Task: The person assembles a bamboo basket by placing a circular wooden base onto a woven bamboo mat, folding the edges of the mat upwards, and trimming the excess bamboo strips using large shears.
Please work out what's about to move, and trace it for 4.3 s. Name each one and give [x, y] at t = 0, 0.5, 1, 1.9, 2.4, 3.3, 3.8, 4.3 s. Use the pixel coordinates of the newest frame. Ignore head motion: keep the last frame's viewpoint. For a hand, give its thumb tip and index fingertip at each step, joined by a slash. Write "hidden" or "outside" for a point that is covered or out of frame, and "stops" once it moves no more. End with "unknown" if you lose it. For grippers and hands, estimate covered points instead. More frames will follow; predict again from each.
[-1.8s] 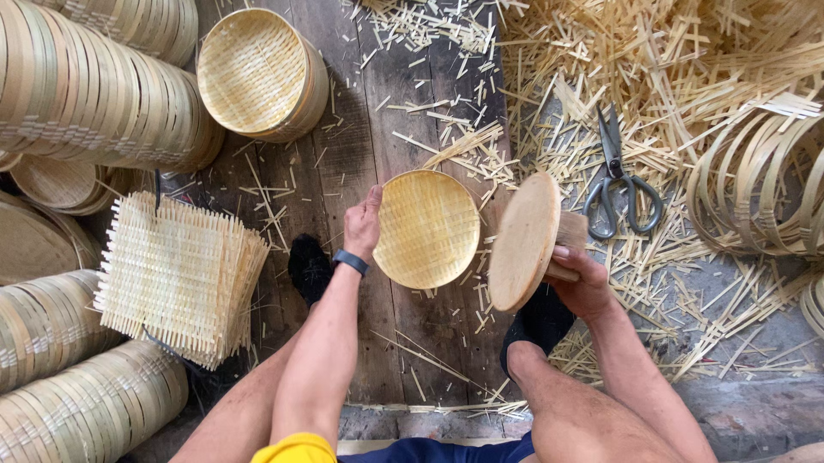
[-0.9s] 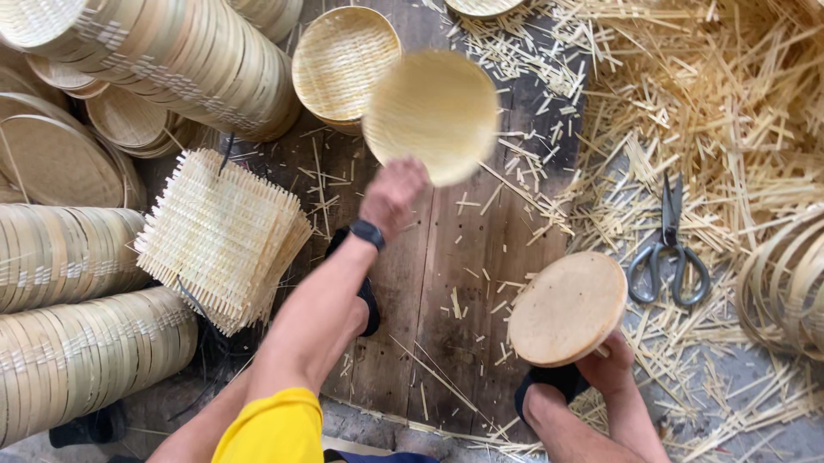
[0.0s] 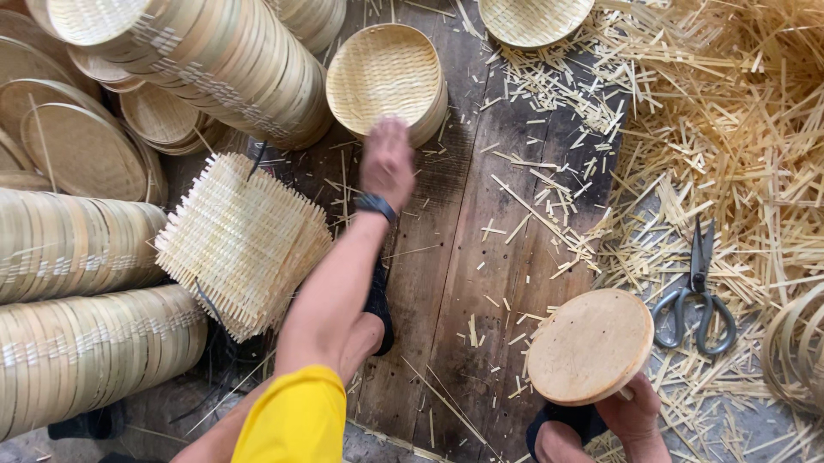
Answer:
round wooden disc with handle: [590, 346] [528, 282] [529, 275] [541, 290] [541, 290] hidden hidden hidden
woven bamboo mat: [238, 239] [238, 239] [235, 234] [601, 265] [533, 194] [533, 277] [534, 276] [529, 270]
left hand: [398, 143]/[400, 119] [480, 252]/[479, 237] [291, 264]/[240, 231] [506, 352]/[531, 314] [489, 294]/[488, 271] [472, 274]/[464, 262] [499, 304]/[474, 293] [507, 341]/[503, 334]
right hand: [632, 371]/[603, 339] [582, 298]/[566, 291] [579, 319]/[560, 326] [611, 334]/[603, 298] [565, 347]/[541, 287] [587, 303]/[597, 299] [586, 302]/[598, 302] [584, 300]/[592, 299]

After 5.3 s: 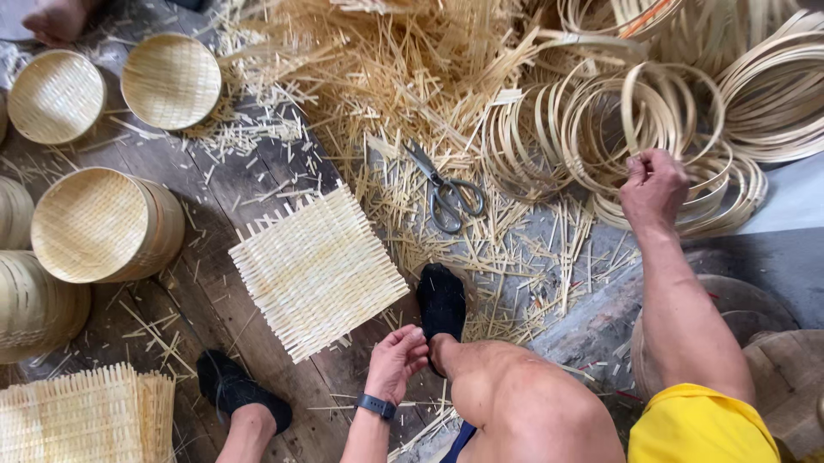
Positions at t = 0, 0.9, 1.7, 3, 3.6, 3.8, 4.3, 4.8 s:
thin bamboo hoop: [672, 116] [372, 372] [400, 327] [336, 290] [326, 254] [340, 251] stops
left hand: [414, 332]/[414, 330] [246, 342]/[269, 339] [275, 282]/[331, 311] [254, 268]/[271, 288] [264, 274]/[263, 270] [295, 274]/[284, 268] stops
right hand: [632, 161]/[635, 164] [274, 336]/[270, 311] [344, 281]/[328, 268] [349, 205]/[371, 228] [369, 221]/[373, 214] [378, 224]/[381, 211] [381, 222]/[385, 213] [384, 224]/[389, 212]

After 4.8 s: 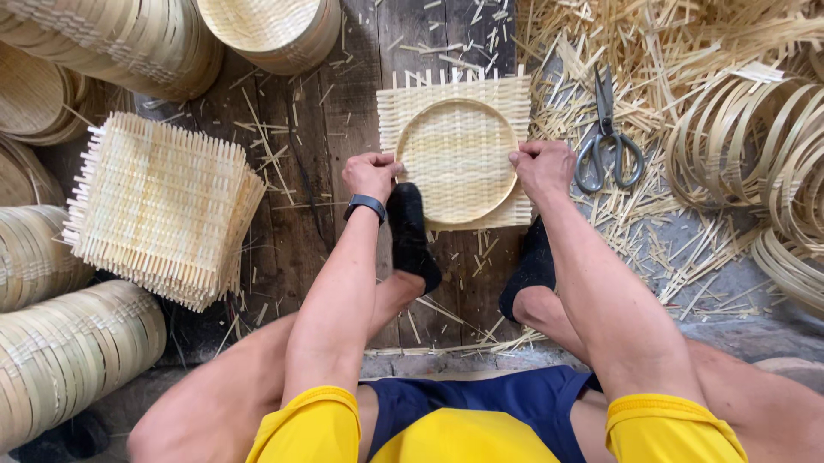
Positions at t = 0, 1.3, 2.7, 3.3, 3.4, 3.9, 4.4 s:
woven bamboo mat: [455, 152] [470, 147] [447, 163] [446, 167] [445, 169] [465, 135] [444, 174]
thin bamboo hoop: [457, 161] [466, 163] [447, 164] [446, 168] [445, 170] [464, 137] [445, 177]
large metal shears: [606, 132] [606, 132] [606, 132] [606, 132] [606, 132] [606, 132] [586, 144]
left hand: [398, 165]/[390, 154] [454, 110]/[452, 105] [443, 98]/[431, 116] [432, 100]/[427, 121] [430, 99]/[429, 118] [471, 119]/[447, 104] [429, 208]/[410, 184]
right hand: [513, 154]/[523, 144] [430, 226]/[430, 175] [473, 96]/[476, 113] [476, 98]/[480, 134] [475, 100]/[482, 136] [715, 80]/[741, 118] [573, 188]/[599, 171]

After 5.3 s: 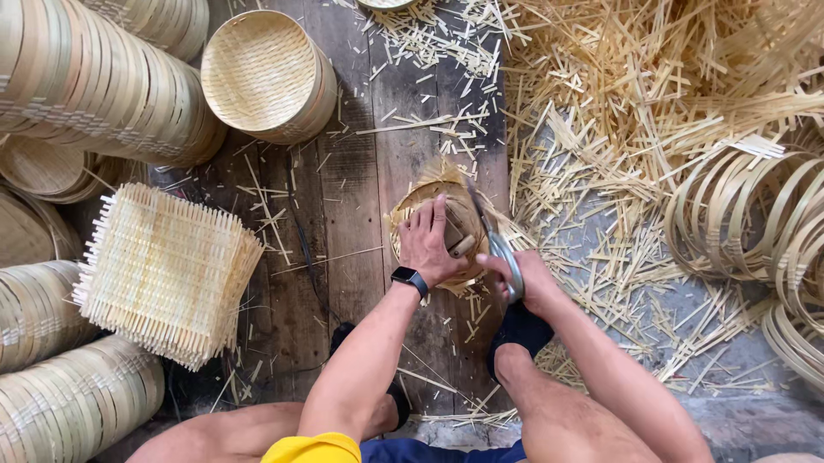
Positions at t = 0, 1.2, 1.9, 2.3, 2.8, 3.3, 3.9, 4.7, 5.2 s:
round wooden disc with handle: [442, 228] [444, 251] [456, 229] [462, 230] [468, 233] [466, 237] stops
woven bamboo mat: [442, 230] [443, 250] [454, 231] [459, 231] [465, 235] [463, 236] stops
thin bamboo hoop: [442, 231] [443, 251] [454, 231] [459, 231] [465, 235] [463, 236] stops
large metal shears: [496, 242] [496, 245] [525, 238] [528, 220] [538, 218] [540, 216] [538, 220] [544, 218] [541, 232]
woven bamboo offcut strip: hidden hidden hidden hidden hidden hidden [502, 215] [533, 213] [495, 215]
left hand: [465, 259]/[439, 193] [422, 265]/[465, 231] [470, 238]/[426, 200] [476, 242]/[440, 197] [469, 251]/[462, 193] [481, 255]/[454, 189] [486, 272]/[482, 216] [480, 263]/[456, 217] [474, 269]/[462, 204]
right hand: [484, 255]/[497, 267] [490, 265]/[510, 274] [524, 260]/[560, 254] [533, 233]/[567, 226] [553, 220]/[575, 225] [562, 225]/[581, 219] [550, 229]/[570, 219] [566, 227]/[578, 222] [567, 222]/[572, 222]

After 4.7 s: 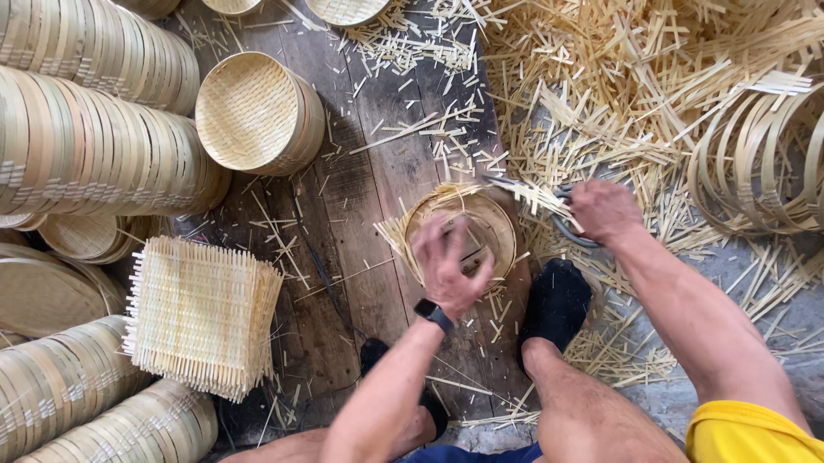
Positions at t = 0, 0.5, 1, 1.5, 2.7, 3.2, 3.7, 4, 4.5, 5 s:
round wooden disc with handle: [463, 239] [464, 238] [463, 240] [465, 243] [461, 251] [475, 253] [480, 259] [479, 259] [474, 260] [474, 234]
woven bamboo mat: [460, 239] [461, 238] [460, 240] [462, 243] [461, 251] [475, 253] [479, 259] [479, 259] [474, 260] [474, 234]
thin bamboo hoop: [460, 239] [461, 238] [460, 240] [462, 243] [461, 251] [475, 253] [479, 257] [479, 257] [474, 260] [474, 234]
large metal shears: [551, 201] [549, 216] [556, 217] [543, 213] [527, 216] [615, 189] [592, 189] stops
woven bamboo offcut strip: [538, 198] [498, 206] [499, 199] [471, 186] [483, 174] [578, 95] [557, 93] stops
left hand: [486, 259]/[452, 218] [481, 266]/[457, 203] [465, 270]/[480, 213] [498, 256]/[465, 200] [480, 278]/[494, 265] [449, 204]/[427, 187] [480, 205]/[471, 201] [462, 189]/[458, 201] [429, 246]/[422, 244] [446, 272]/[451, 267]
right hand: [575, 207]/[588, 200] [574, 202]/[580, 201] [571, 203]/[578, 202] [547, 219]/[571, 202] [548, 220]/[562, 211] [597, 227]/[644, 205] [516, 241]/[528, 243] [523, 234]/[527, 237] [523, 242]/[527, 248] [513, 251]/[513, 256]

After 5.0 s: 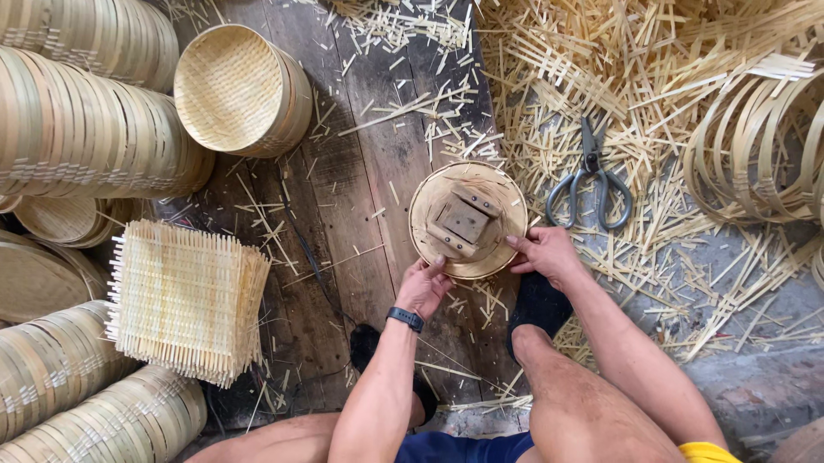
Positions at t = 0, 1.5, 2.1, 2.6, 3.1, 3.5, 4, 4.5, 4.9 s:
round wooden disc with handle: [467, 220] [513, 244] [513, 252] [512, 257] [516, 252] [516, 256] [515, 253] [520, 246] [457, 228]
woven bamboo mat: [467, 220] [412, 213] [408, 172] [220, 81] [231, 84] stops
thin bamboo hoop: [467, 220] [412, 213] [408, 172] [220, 81] [231, 84] stops
thin black strap: [310, 255] [310, 255] [310, 255] [310, 255] [310, 255] [299, 246] [431, 204] outside outside
left hand: [439, 258]/[444, 253] [353, 183]/[363, 206] [429, 232]/[433, 217] [249, 146]/[255, 131] [254, 144]/[263, 126] [316, 253]/[291, 257] [416, 202]/[405, 208] [465, 105]/[445, 48] [412, 227]/[418, 223]
right hand: [507, 238]/[507, 242] [548, 254]/[518, 249] [557, 259]/[529, 251] [562, 258]/[534, 251] [575, 251]/[543, 247] [571, 255]/[540, 247] [559, 252]/[530, 249] [554, 246]/[523, 252] [524, 218]/[500, 216]

